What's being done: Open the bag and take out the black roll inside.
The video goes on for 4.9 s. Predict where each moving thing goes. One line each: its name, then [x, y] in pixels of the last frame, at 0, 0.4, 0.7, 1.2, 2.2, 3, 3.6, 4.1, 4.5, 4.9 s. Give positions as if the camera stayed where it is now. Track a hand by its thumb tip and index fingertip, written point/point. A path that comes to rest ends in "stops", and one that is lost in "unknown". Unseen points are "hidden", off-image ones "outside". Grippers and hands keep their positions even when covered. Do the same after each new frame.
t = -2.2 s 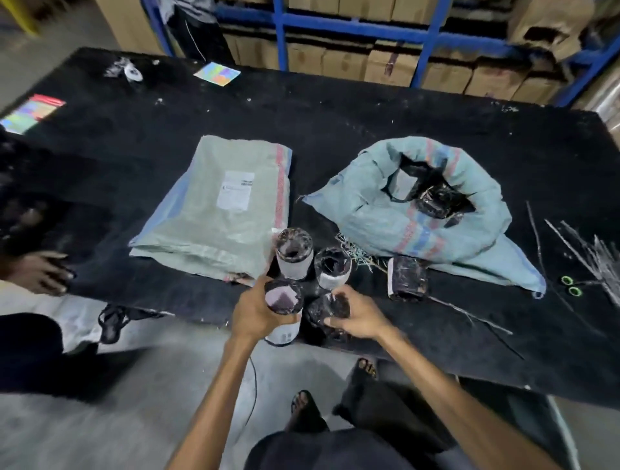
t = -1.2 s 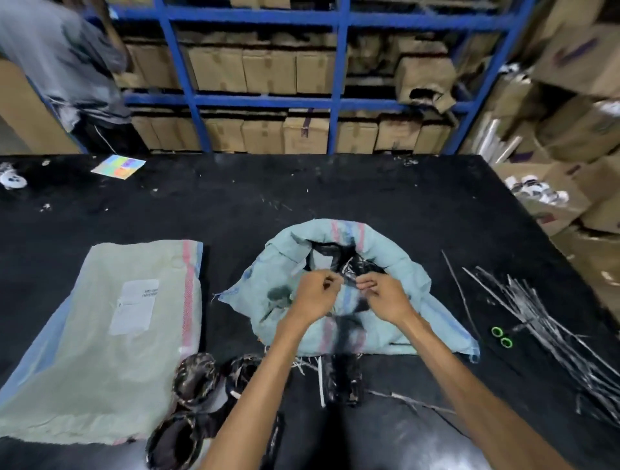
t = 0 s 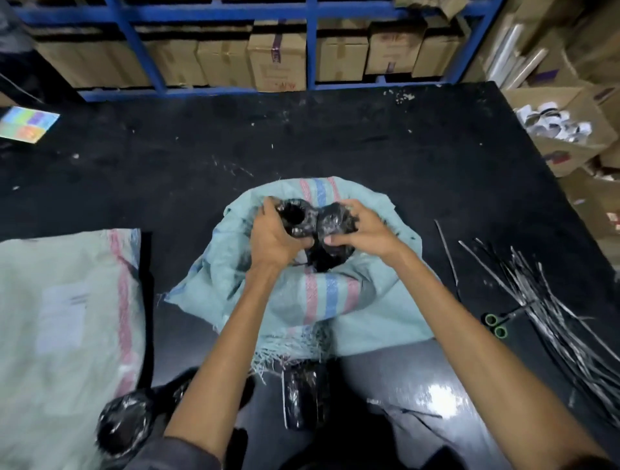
black roll with white label: [296, 223] [256, 352] outside [256, 412] [243, 403] stops
short black wrapped roll: [334, 231] [320, 340] outside outside [270, 453] stops
black roll with white label: hidden hidden hidden hidden hidden [250, 239] [282, 224] [351, 330] [378, 369] [363, 371]
short black wrapped roll: hidden hidden hidden hidden [330, 271] [335, 255] [327, 235] [418, 358] [373, 445] [337, 443]
left hand: [314, 241]/[280, 210] [276, 389]/[236, 316] outside/[229, 433] [267, 465]/[234, 400] [284, 265]/[291, 258] [262, 255]/[226, 220] [295, 228]/[266, 209] [368, 359]/[355, 301] [391, 406]/[374, 345] [375, 419]/[363, 355]
right hand: [323, 245]/[335, 207] [310, 373]/[298, 337] outside outside/[288, 457] [363, 263]/[346, 255] [338, 266]/[327, 236] [313, 237]/[324, 217] [414, 369]/[409, 338] outside/[383, 417] outside/[350, 422]

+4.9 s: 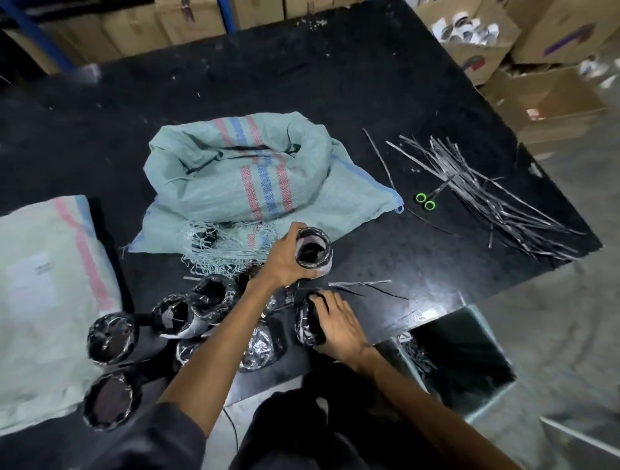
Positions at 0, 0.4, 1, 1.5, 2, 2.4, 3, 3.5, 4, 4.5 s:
teal woven sack: [252, 184] [252, 184] [247, 186] [273, 189] [280, 197] [284, 191] [284, 192] [259, 177] stops
black wrapped roll: hidden hidden hidden hidden hidden hidden hidden [254, 153] [260, 150] [323, 140]
short black wrapped roll: hidden hidden hidden hidden [339, 173] [337, 170] [338, 170] [274, 126] [294, 152] [368, 149]
left hand: [326, 276]/[307, 234] [276, 240]/[280, 217] [246, 178]/[237, 190] [284, 223]/[242, 189] [283, 220]/[243, 202] [318, 159]/[320, 172] [331, 186]/[324, 186] [244, 134]/[249, 151] [278, 159]/[254, 149] [337, 144]/[306, 109]
right hand: [316, 349]/[313, 296] [346, 266]/[339, 261] [261, 158]/[257, 157] [315, 188]/[323, 151] [313, 198]/[335, 168] [345, 150]/[345, 145] [335, 177]/[343, 148] [259, 125]/[273, 108] [284, 154]/[300, 129] [355, 166]/[386, 119]

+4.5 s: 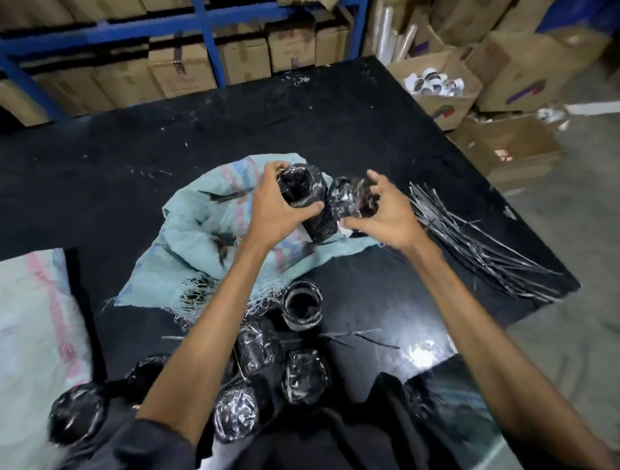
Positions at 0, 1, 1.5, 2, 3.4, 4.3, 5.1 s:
teal woven sack: [232, 233] [232, 233] [232, 233] [262, 225] [263, 234] [254, 239] [250, 236]
black wrapped roll: [307, 199] [344, 294] stops
short black wrapped roll: [352, 203] [355, 356] stops
long black wrapped roll: hidden hidden hidden hidden hidden [255, 208] [310, 201]
left hand: [321, 204]/[290, 171] [310, 261]/[303, 244] [181, 254]/[149, 242] [153, 265]/[132, 265] [189, 305]/[150, 277] [183, 286]/[157, 280] [212, 272]/[197, 273]
right hand: [339, 224]/[368, 178] [390, 311]/[376, 307] [259, 228]/[245, 212] [228, 245]/[219, 231] [207, 255]/[214, 256] [225, 208]/[252, 188] [296, 217]/[314, 175]

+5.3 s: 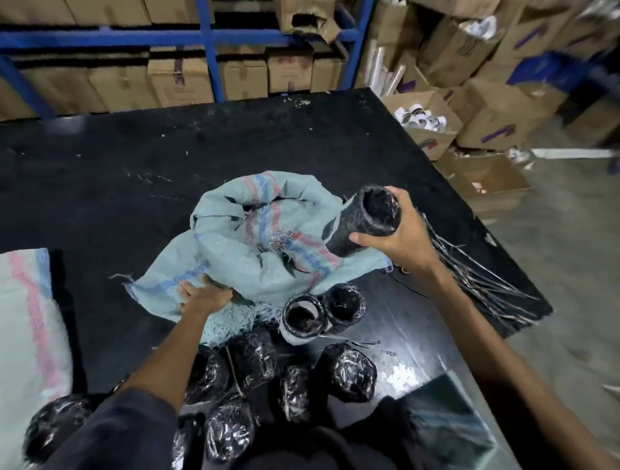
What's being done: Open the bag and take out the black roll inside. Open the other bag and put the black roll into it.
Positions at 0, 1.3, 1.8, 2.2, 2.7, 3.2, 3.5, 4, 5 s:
teal woven sack: [257, 247] [267, 239] stops
pale green woven sack with label: [31, 339] [31, 339] [31, 339] outside outside outside [132, 78] [267, 86] [185, 79]
long black wrapped roll: [362, 220] [386, 302] [386, 302] hidden hidden hidden hidden hidden hidden
left hand: [230, 288]/[200, 277] [229, 304]/[213, 291] [70, 338]/[67, 317] outside outside unknown
right hand: [351, 239]/[378, 196] [379, 318]/[404, 260] [163, 330]/[173, 273] outside outside outside outside outside outside

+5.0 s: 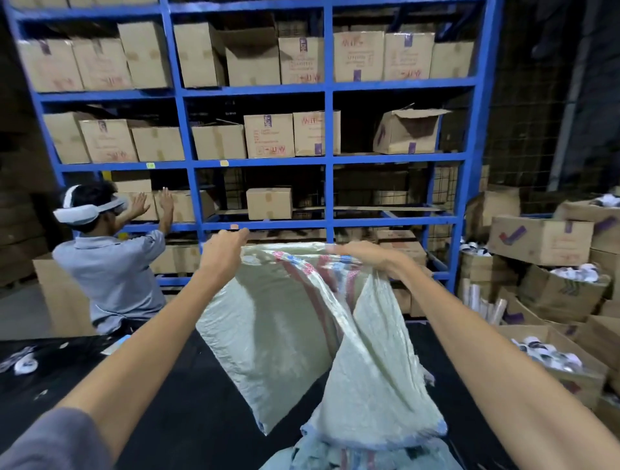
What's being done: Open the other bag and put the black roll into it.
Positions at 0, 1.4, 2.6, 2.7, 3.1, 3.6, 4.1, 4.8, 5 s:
pale green woven sack with label: [320, 334] [312, 345] [304, 325] [307, 347] [332, 358] [340, 369] [322, 380] [328, 386] [321, 375]
left hand: [226, 251]/[239, 239] [287, 279]/[274, 291] [237, 277]/[228, 260] [253, 331]/[237, 306] [221, 308]/[226, 313] [242, 348]/[249, 317] [254, 298]/[255, 298] [230, 336]/[209, 344] [229, 328]/[225, 334]
right hand: [323, 250]/[333, 262] [335, 321]/[342, 268] [376, 264]/[378, 256] [360, 313]/[367, 308] [386, 305]/[383, 310] [406, 331]/[394, 312] [377, 298]/[377, 300] [429, 331]/[435, 329] [394, 332]/[401, 331]

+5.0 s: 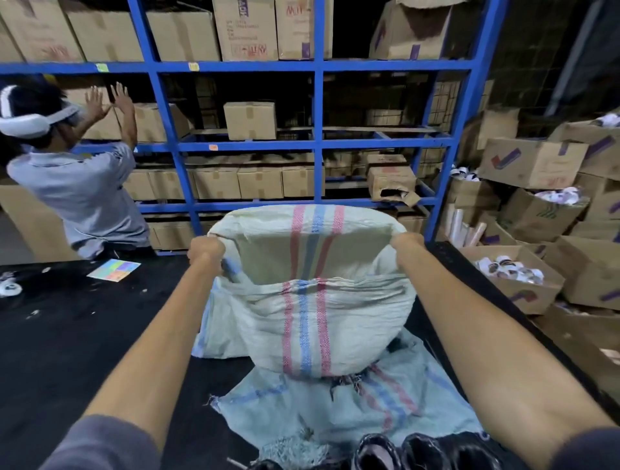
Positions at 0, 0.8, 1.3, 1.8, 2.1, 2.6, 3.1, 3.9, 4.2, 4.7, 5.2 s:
pale green woven sack with label: [310, 291] [302, 292] [304, 288] [309, 293] [311, 282] [312, 296] [310, 294] [313, 306] [311, 310] [301, 309] [303, 305]
left hand: [216, 243]/[212, 250] [210, 273]/[187, 262] [205, 261]/[211, 265] [210, 271]/[195, 272] [241, 269]/[231, 265] [215, 282]/[198, 279] [194, 264]/[196, 269] [203, 277]/[220, 278] [224, 286]/[214, 296] [227, 282]/[227, 284] [211, 300]/[197, 295]
right hand: [389, 244]/[395, 244] [404, 254]/[416, 251] [398, 241]/[395, 247] [395, 251]/[417, 255] [384, 264]/[383, 263] [401, 269]/[414, 266] [421, 243]/[407, 255] [388, 280]/[388, 284] [392, 301]/[392, 290] [368, 271]/[366, 275] [385, 283]/[388, 275]

